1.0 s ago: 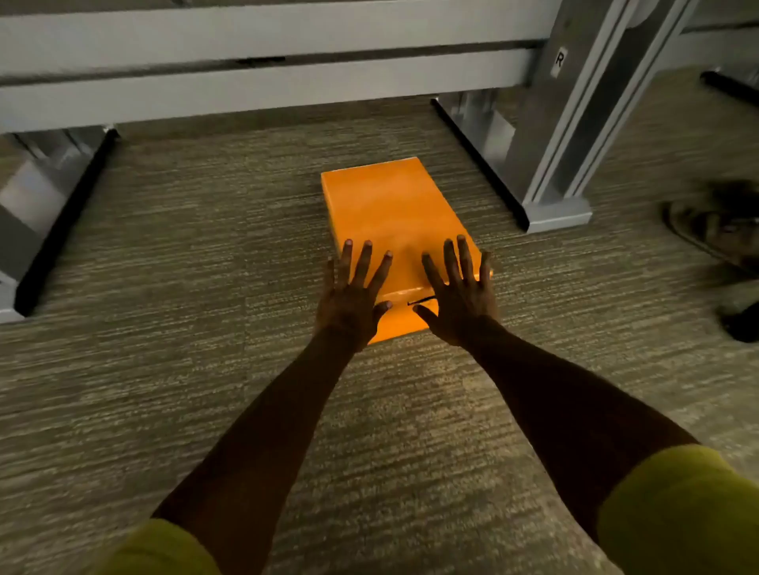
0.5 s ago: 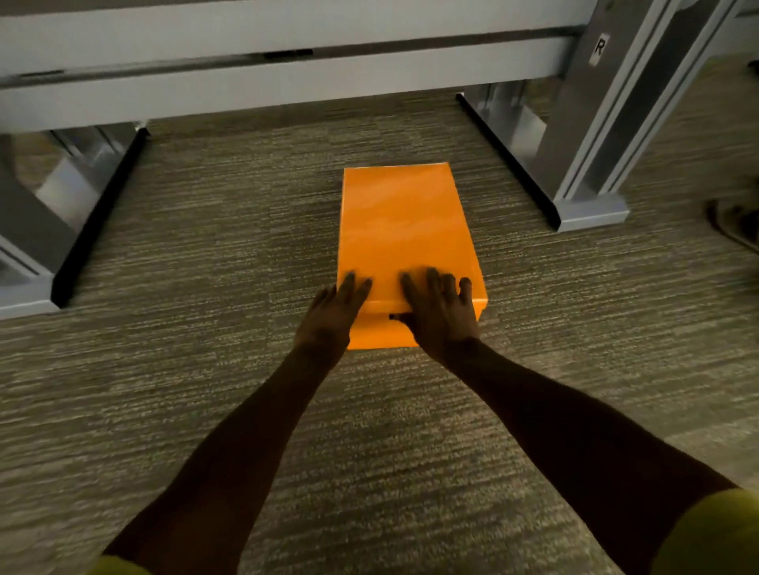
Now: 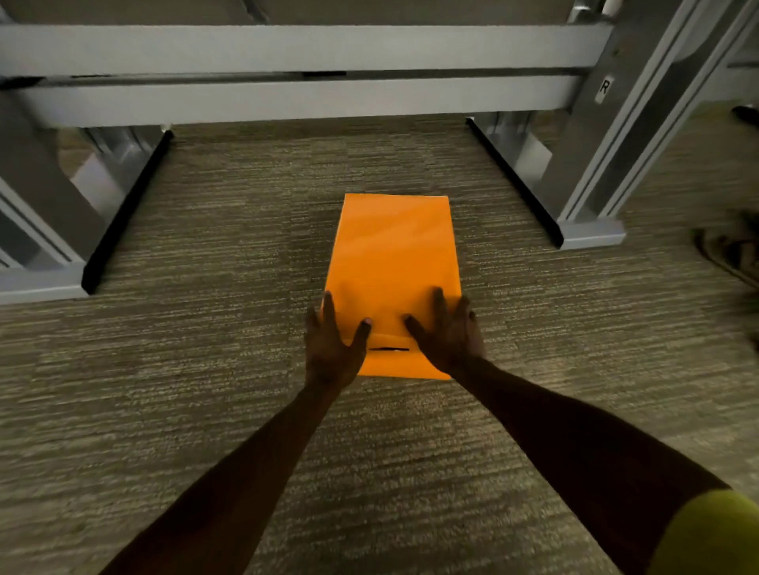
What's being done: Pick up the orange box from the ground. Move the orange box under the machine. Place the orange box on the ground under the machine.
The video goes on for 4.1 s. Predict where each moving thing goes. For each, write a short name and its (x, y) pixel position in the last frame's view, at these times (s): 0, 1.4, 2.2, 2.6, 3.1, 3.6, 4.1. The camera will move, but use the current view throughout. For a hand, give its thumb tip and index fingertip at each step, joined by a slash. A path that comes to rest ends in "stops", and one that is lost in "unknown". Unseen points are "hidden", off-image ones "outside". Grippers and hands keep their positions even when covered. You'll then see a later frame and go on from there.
orange box: (395, 279) (148, 355) (172, 313) (138, 306) (101, 298) (79, 293) (72, 288)
left hand: (373, 325)/(330, 300) (118, 456)/(95, 401) (153, 406)/(135, 358) unknown
right hand: (408, 319)/(442, 289) (171, 464)/(205, 367) (169, 410)/(195, 327) unknown

